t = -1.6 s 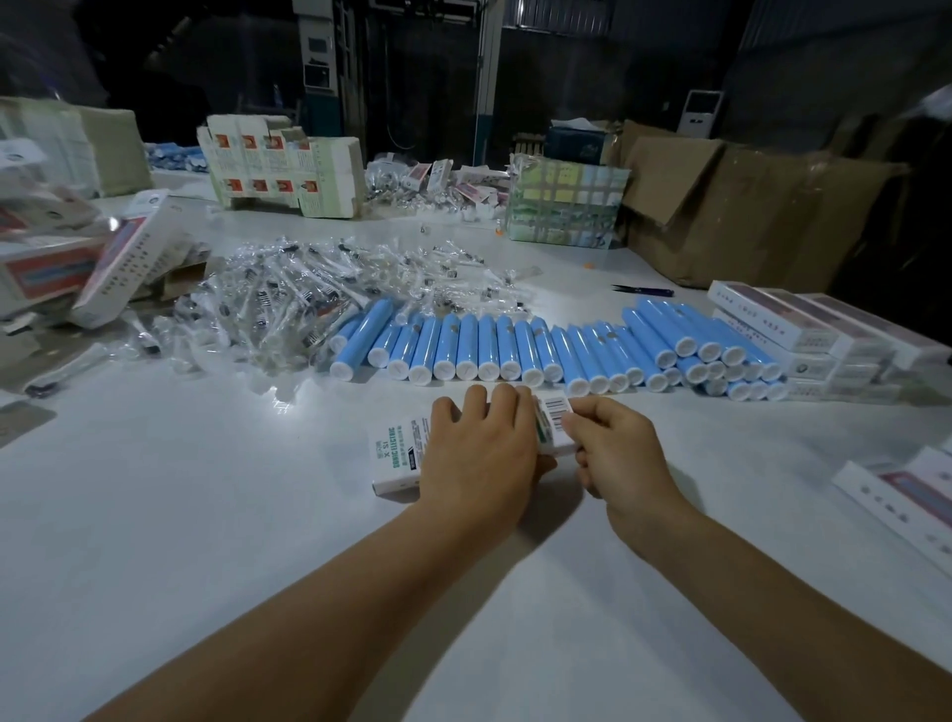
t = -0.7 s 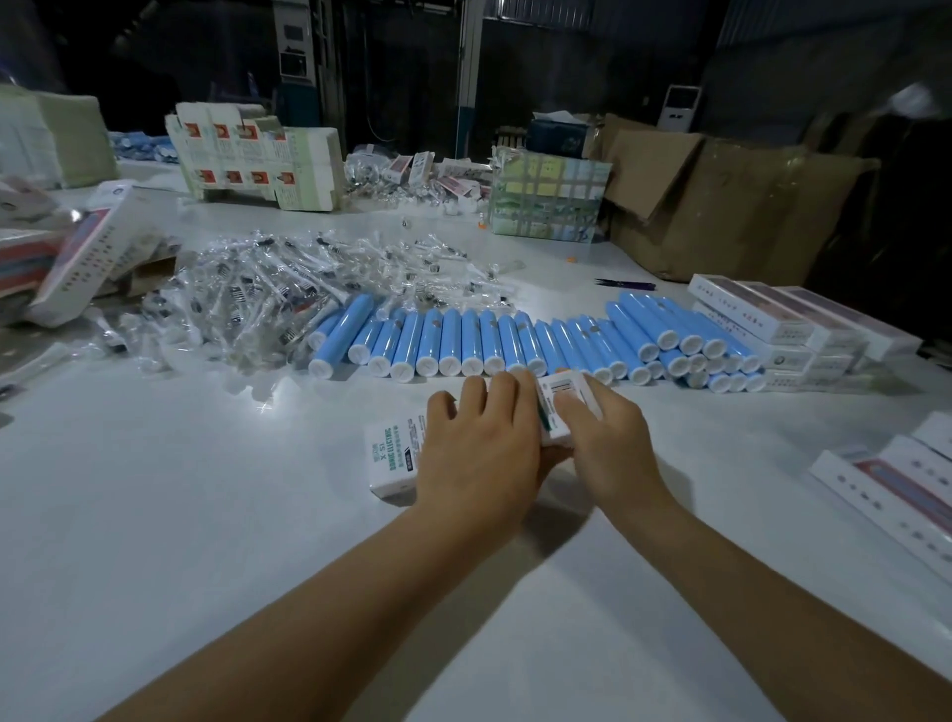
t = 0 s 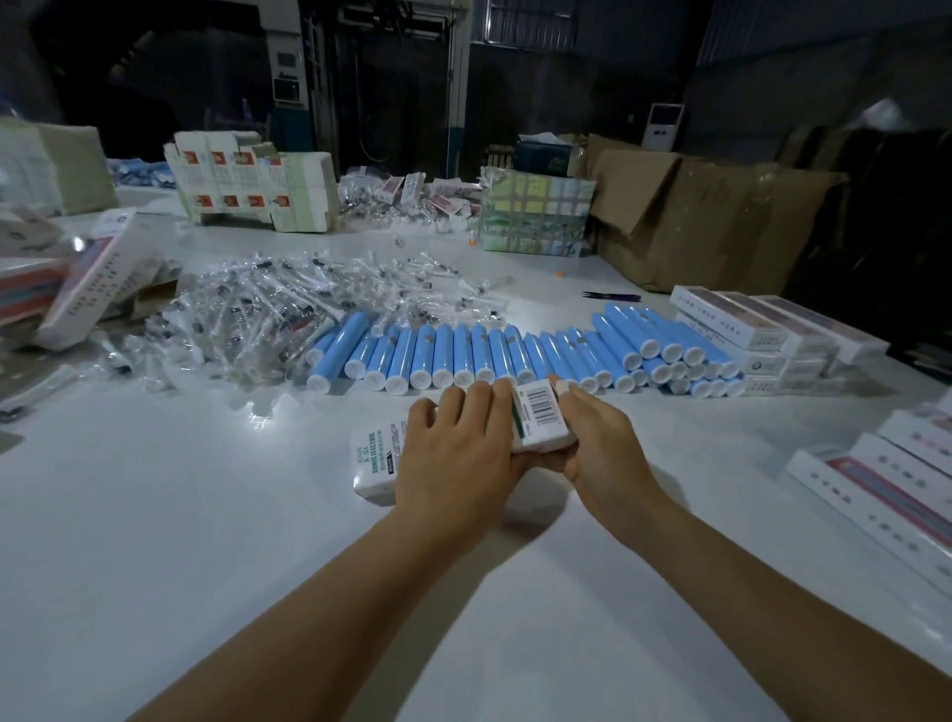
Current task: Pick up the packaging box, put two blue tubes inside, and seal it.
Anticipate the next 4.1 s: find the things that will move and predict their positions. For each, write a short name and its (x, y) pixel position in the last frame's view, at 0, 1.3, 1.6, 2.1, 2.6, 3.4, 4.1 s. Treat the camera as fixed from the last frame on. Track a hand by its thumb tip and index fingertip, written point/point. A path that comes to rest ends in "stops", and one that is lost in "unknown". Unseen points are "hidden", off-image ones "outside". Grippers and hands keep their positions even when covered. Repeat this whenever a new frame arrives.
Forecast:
white printed packaging box: (461, 439) (450, 445) (454, 451) (500, 364) (470, 430) (788, 434) (921, 486)
left hand: (530, 455)/(485, 393) (522, 437)/(490, 372) (509, 448)/(494, 378) (532, 360)/(520, 347) (410, 368)/(445, 385) (447, 379)/(478, 400) (506, 426)/(522, 430)
right hand: (559, 391)/(530, 381) (539, 408)/(519, 389) (519, 426)/(512, 391) (575, 378)/(557, 362) (454, 464)/(473, 387) (809, 460)/(804, 406) (807, 444)/(789, 439)

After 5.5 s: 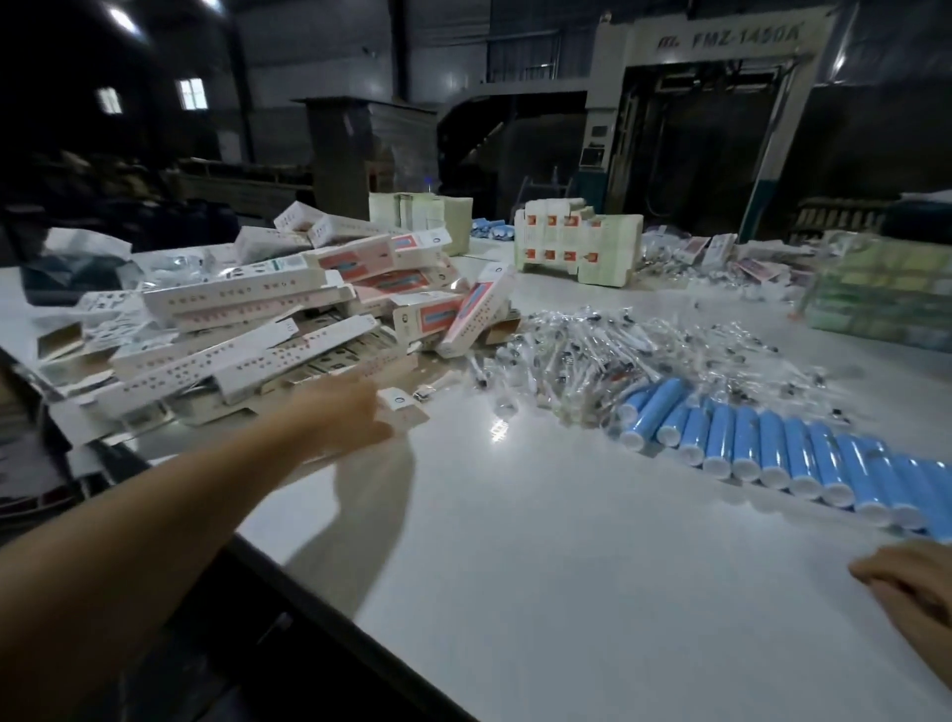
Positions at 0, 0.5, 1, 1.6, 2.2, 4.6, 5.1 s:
white printed packaging box: (335, 421) (463, 442) (791, 628) (778, 579) (812, 606) hidden (805, 573)
applicator in clear wrapper: hidden hidden hidden hidden hidden (629, 339) outside
left hand: (393, 426)/(373, 400) (550, 416)/(523, 419) (924, 554)/(935, 634) (906, 624)/(859, 498) (920, 643)/(914, 546) unknown

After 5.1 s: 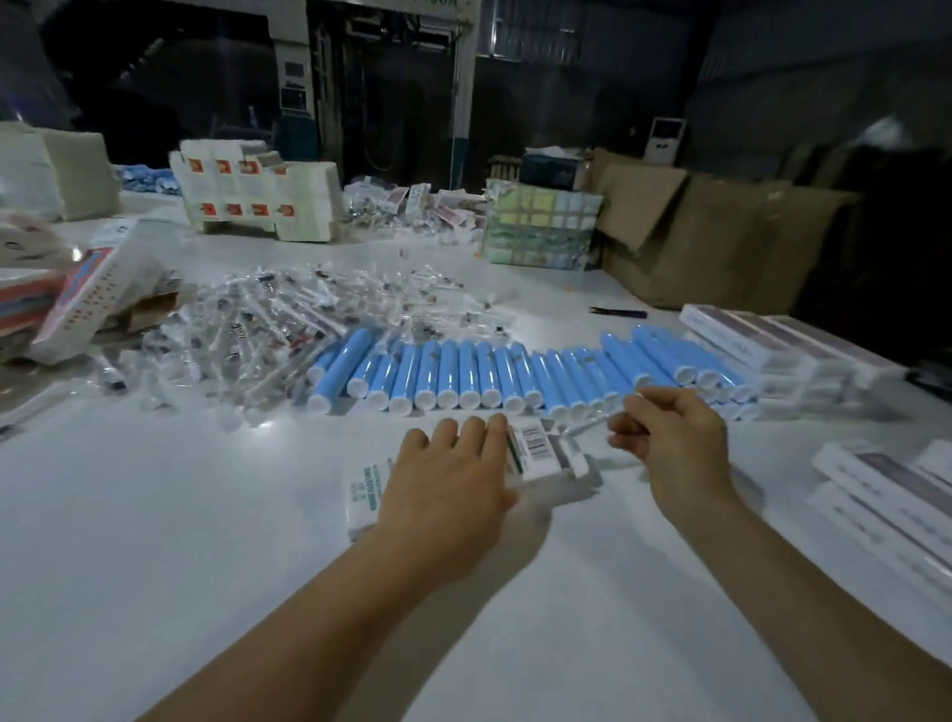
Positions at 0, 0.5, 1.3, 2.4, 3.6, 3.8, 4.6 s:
left hand: (521, 473)/(501, 395) (519, 461)/(495, 381) (513, 472)/(495, 391) (542, 477)/(516, 395) (512, 490)/(490, 410) (522, 481)/(497, 398) (524, 463)/(498, 376)
right hand: (624, 403)/(633, 399) (601, 403)/(574, 410) (546, 432)/(569, 385) (544, 428)/(536, 409) (564, 422)/(542, 388) (557, 420)/(537, 390) (541, 433)/(536, 400)

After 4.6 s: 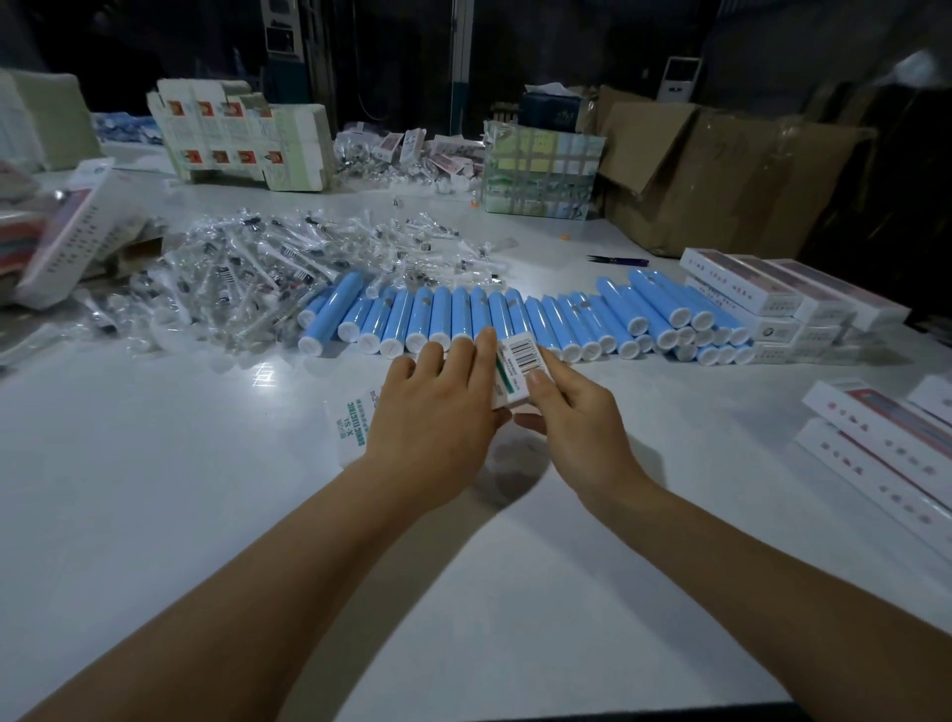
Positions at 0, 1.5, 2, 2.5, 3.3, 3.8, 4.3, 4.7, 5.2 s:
white printed packaging box: (442, 399) (604, 345) hidden hidden hidden hidden hidden hidden (915, 375)
white printed packaging box: (68, 240) (68, 240) (68, 240) (68, 240) (68, 240) (72, 210) (70, 185) (399, 385) (439, 392)
left hand: (512, 398)/(487, 312) (460, 397)/(482, 370) unknown
right hand: (530, 368)/(527, 338) (609, 366)/(610, 311) unknown

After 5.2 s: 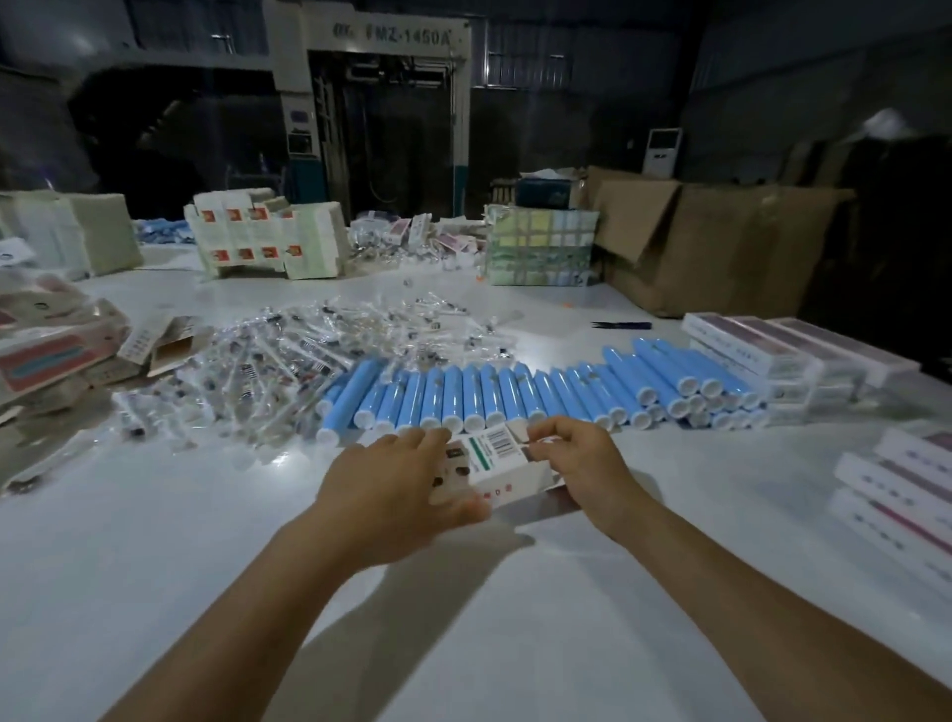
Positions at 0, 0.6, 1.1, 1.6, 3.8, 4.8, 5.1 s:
white printed packaging box: (454, 479) (446, 499) (445, 504) (447, 496) (460, 505) (436, 481) (427, 476)
blue tube with white cap: (684, 365) (684, 365) (657, 364) (657, 332) hidden hidden hidden
left hand: (490, 497)/(455, 424) (503, 497)/(469, 443) (511, 503)/(474, 441) (513, 502)/(477, 436) (488, 496)/(472, 443) (500, 481)/(447, 445) (488, 473)/(439, 441)
right hand: (522, 449)/(521, 444) (556, 413)/(544, 435) (648, 349)/(650, 353) (626, 326)/(644, 320) (441, 300)/(452, 287) (606, 415)/(575, 418) (555, 429)/(535, 446)

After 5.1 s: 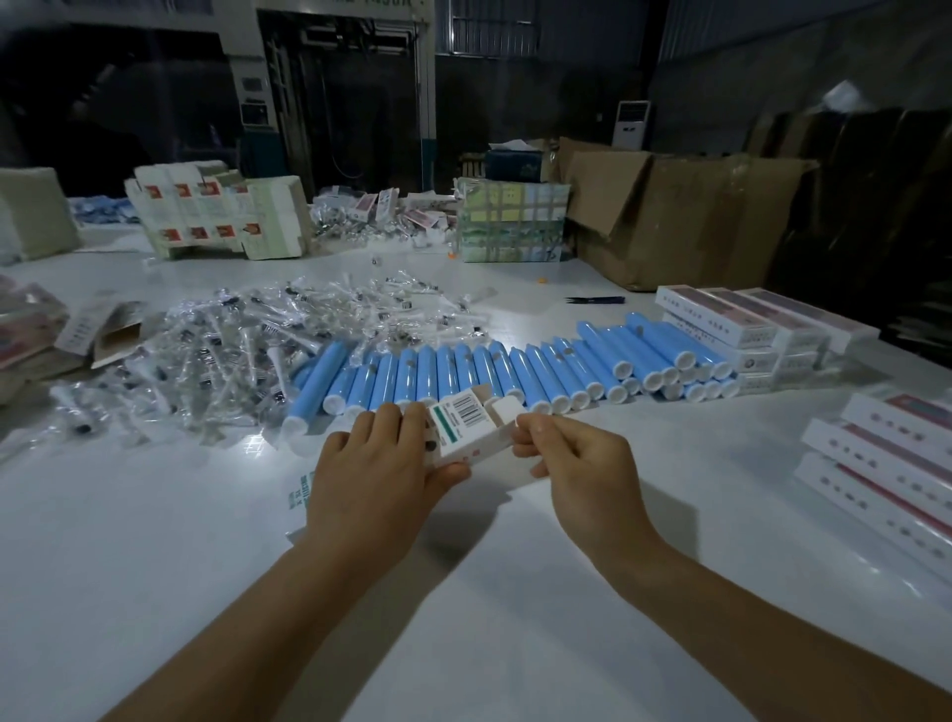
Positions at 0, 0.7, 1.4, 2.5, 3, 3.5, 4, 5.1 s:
white printed packaging box: (402, 462) (416, 469) (420, 477) (434, 479) (433, 480) (432, 482) stops
left hand: (465, 455)/(414, 424) (485, 473)/(438, 401) (496, 474)/(447, 407) (508, 480)/(458, 403) (495, 496)/(443, 434) (494, 496)/(444, 437) (491, 499)/(439, 440) (509, 484)/(458, 420)
right hand: (533, 407)/(513, 426) (511, 426)/(516, 379) (509, 429)/(494, 426) (533, 410)/(500, 423) (531, 423)/(499, 422) (521, 444)/(493, 429) (520, 437)/(495, 439) (506, 438)/(499, 413)

